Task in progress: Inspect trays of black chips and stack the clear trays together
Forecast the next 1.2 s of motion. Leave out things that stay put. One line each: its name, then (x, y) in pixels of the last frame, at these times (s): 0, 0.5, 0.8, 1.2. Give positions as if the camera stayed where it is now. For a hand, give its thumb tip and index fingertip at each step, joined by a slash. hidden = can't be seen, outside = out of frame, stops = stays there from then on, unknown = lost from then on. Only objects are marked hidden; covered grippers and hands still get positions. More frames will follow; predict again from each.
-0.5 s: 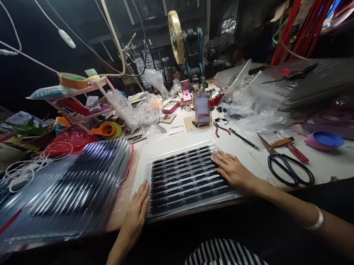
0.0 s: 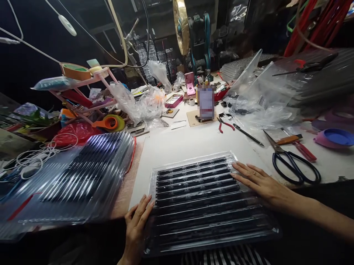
clear tray of black chips: (200, 204) (187, 166) (192, 173) (191, 172)
right hand: (253, 192)/(236, 179) (220, 144)/(225, 152) (215, 153)/(225, 154) (185, 174)/(181, 155)

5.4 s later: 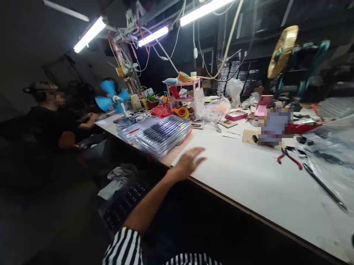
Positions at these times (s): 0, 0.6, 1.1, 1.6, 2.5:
clear tray of black chips: (163, 132) (155, 130) (155, 138) (213, 161) (229, 162)
empty clear plastic tray: hidden hidden (156, 139) (213, 162) (175, 123)
left hand: (203, 158)/(205, 150) (150, 152)/(149, 142) unknown

